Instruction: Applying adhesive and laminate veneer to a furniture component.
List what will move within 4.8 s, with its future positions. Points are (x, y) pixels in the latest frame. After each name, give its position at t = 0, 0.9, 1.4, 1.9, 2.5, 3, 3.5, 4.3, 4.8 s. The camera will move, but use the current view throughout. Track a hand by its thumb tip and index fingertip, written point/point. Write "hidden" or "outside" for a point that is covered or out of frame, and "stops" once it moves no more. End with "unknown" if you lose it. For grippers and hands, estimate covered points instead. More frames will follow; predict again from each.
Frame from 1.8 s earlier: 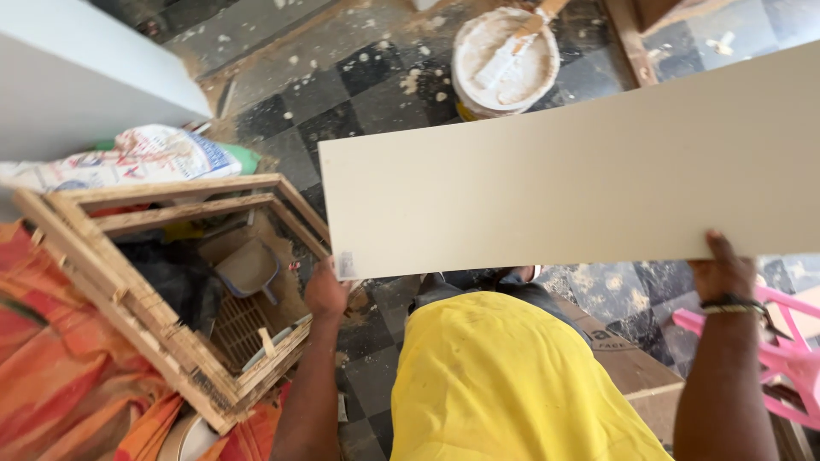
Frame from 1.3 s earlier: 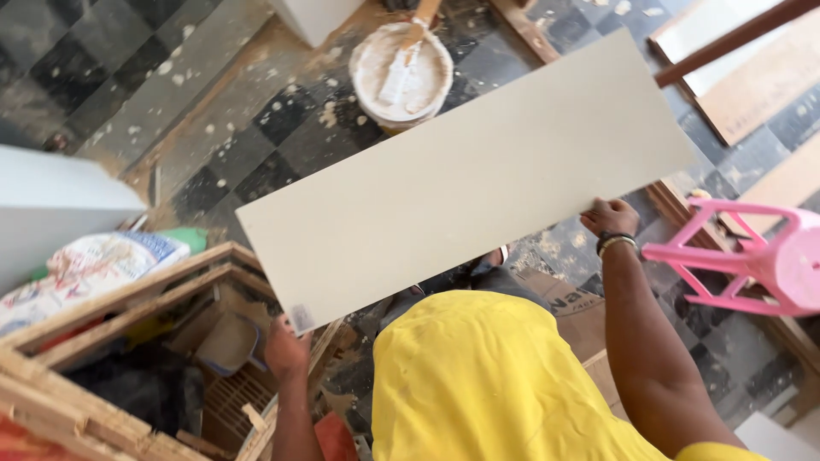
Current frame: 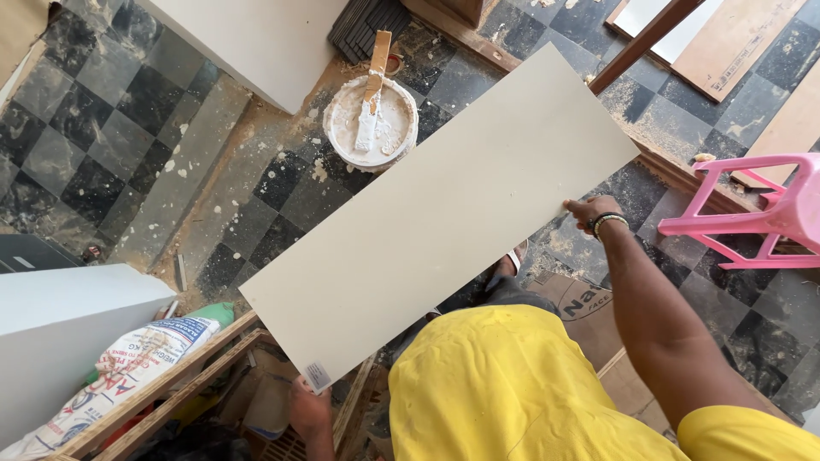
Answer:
cream laminate sheet: (442, 215) (465, 187) (461, 187) (464, 178) (420, 209) (397, 230) (377, 241) (432, 211) (440, 198)
left hand: (330, 386)/(306, 379) (377, 262)/(338, 259) (375, 260)/(337, 258) (373, 256)/(334, 253) (401, 205)/(360, 177) (294, 264)/(241, 251) (341, 323)/(296, 312) (359, 276)/(319, 261) (354, 270)/(314, 275)
right hand: (567, 205)/(576, 217) (554, 141)/(577, 105) (482, 129)/(477, 98) (451, 164)/(457, 126) (431, 190)/(445, 161) (416, 194)/(442, 164) unknown

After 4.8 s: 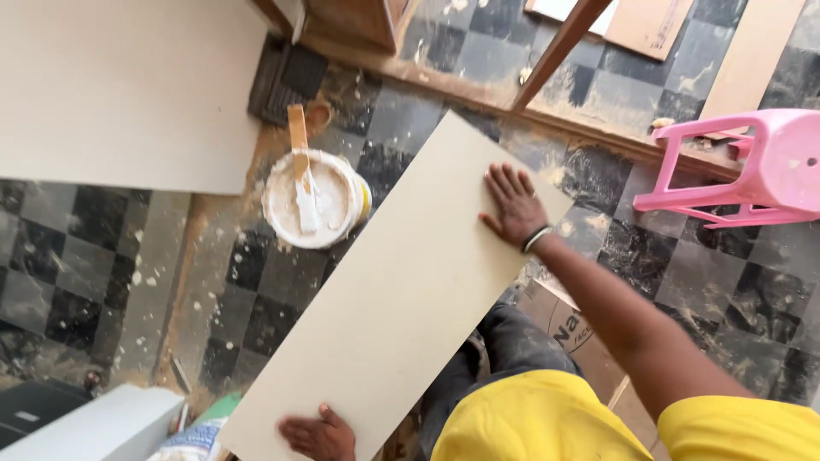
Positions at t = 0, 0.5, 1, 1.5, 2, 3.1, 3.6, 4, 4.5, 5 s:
cream laminate sheet: (391, 301) (412, 284) (392, 291) (392, 296) (379, 312) (381, 325) (378, 313) (366, 308) (381, 198) hidden
left hand: (326, 394)/(287, 410) (486, 259)/(442, 233) (439, 224)/(392, 247) (491, 205)/(449, 224) (475, 216)/(442, 237) (553, 204)/(531, 232) (552, 203)/(530, 234) (528, 181)/(523, 224) (415, 124)/(421, 142) outside
right hand: (480, 216)/(488, 174) (529, 276)/(521, 238) (714, 185)/(716, 189) (649, 97)/(649, 101) (458, 121)/(442, 113) (435, 132)/(434, 131) (436, 132)/(433, 130) (447, 39)/(445, 45) outside outside

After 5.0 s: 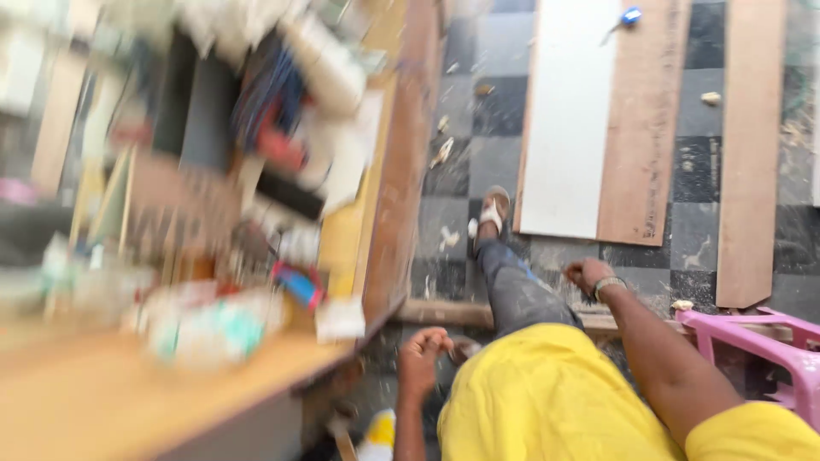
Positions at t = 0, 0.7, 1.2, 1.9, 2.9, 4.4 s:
left hand: (439, 336)/(445, 334) outside outside outside outside outside
right hand: (568, 274)/(565, 273) (573, 53)/(584, 5) outside outside outside outside

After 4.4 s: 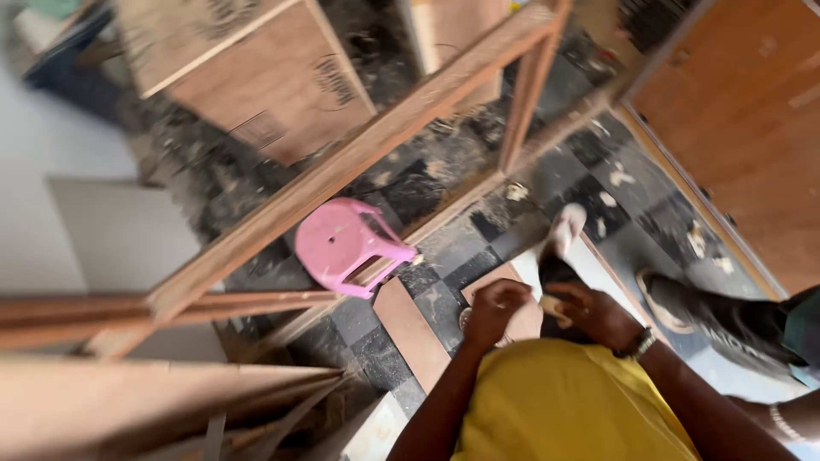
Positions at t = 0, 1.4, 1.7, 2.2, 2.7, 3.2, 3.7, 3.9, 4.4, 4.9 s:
roll of masking tape: (555, 307) outside outside outside outside outside outside hidden hidden hidden
left hand: (528, 301)/(526, 295) outside outside outside (411, 7)/(396, 5) outside (408, 1)/outside (402, 4)/(396, 5) outside outside
right hand: (558, 308)/(550, 289) outside outside outside outside outside outside outside (406, 14)/(407, 26) (408, 21)/(409, 31)

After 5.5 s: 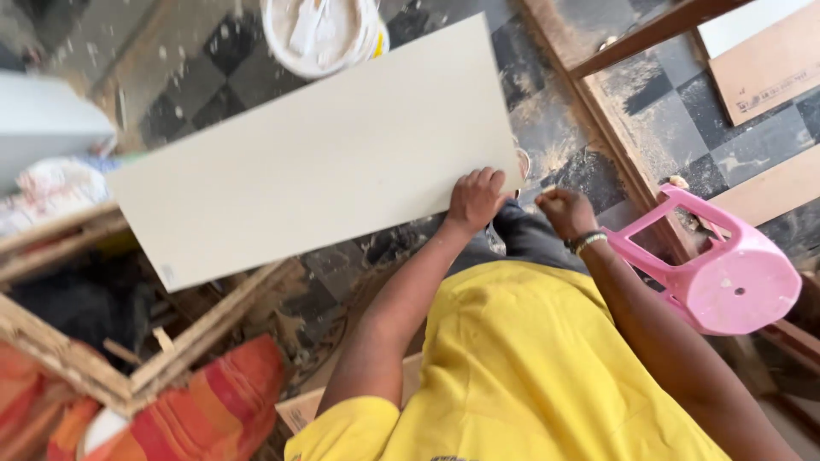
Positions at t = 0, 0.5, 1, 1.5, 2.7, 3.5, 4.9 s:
cream laminate sheet: (320, 160) (343, 152) (343, 163) (326, 165) (339, 156) stops
roll of masking tape: (550, 196) (540, 212) (544, 208) (559, 196) (505, 225) (536, 252) (534, 247)
left hand: (507, 195)/(499, 180) (510, 196)/(501, 186) (501, 198)/(500, 190) (478, 187)/(480, 186) (502, 227)/(492, 204) (534, 254)/(534, 234) (534, 243)/(525, 233)
right hand: (539, 198)/(543, 200) (538, 224)/(535, 201) (549, 229)/(541, 199) (553, 208)/(555, 183) (504, 246)/(510, 235) (529, 270)/(531, 259) (531, 258)/(525, 254)

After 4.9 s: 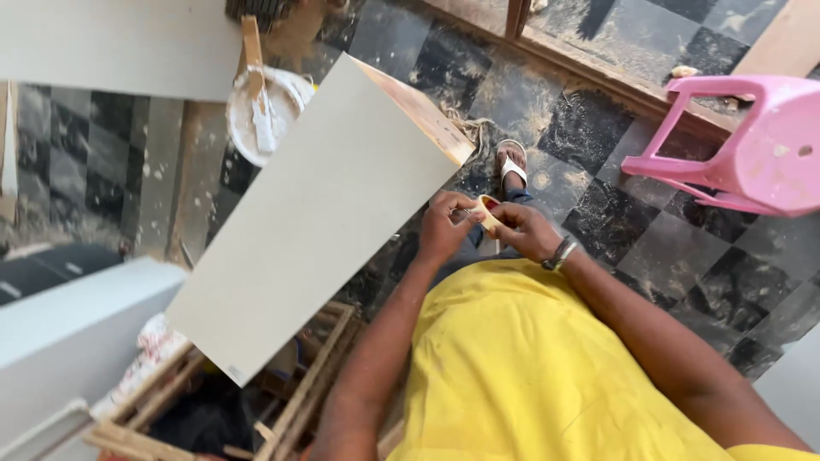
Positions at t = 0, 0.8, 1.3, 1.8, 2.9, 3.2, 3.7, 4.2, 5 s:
cream laminate sheet: (318, 215) (318, 215) (320, 200) (334, 195) (342, 191) (342, 186) (342, 179) (334, 195) (319, 214)
roll of masking tape: (488, 215) (484, 206) (510, 205) (473, 202) (458, 189) (459, 189) (459, 214) (588, 225) (465, 227)
left hand: (481, 211)/(471, 206) (436, 159)/(413, 150) (464, 169)/(439, 150) (472, 197)/(457, 175) (444, 163)/(421, 168) (461, 175)/(437, 168) (458, 176)/(440, 176) (455, 181)/(438, 157) (417, 217)/(417, 208)
right hand: (493, 226)/(488, 224) (481, 198)/(480, 212) (514, 198)/(509, 215) (473, 195)/(472, 217) (457, 180)/(451, 193) (460, 180)/(455, 192) (458, 182)/(448, 194) (581, 198)/(570, 204) (463, 236)/(452, 214)

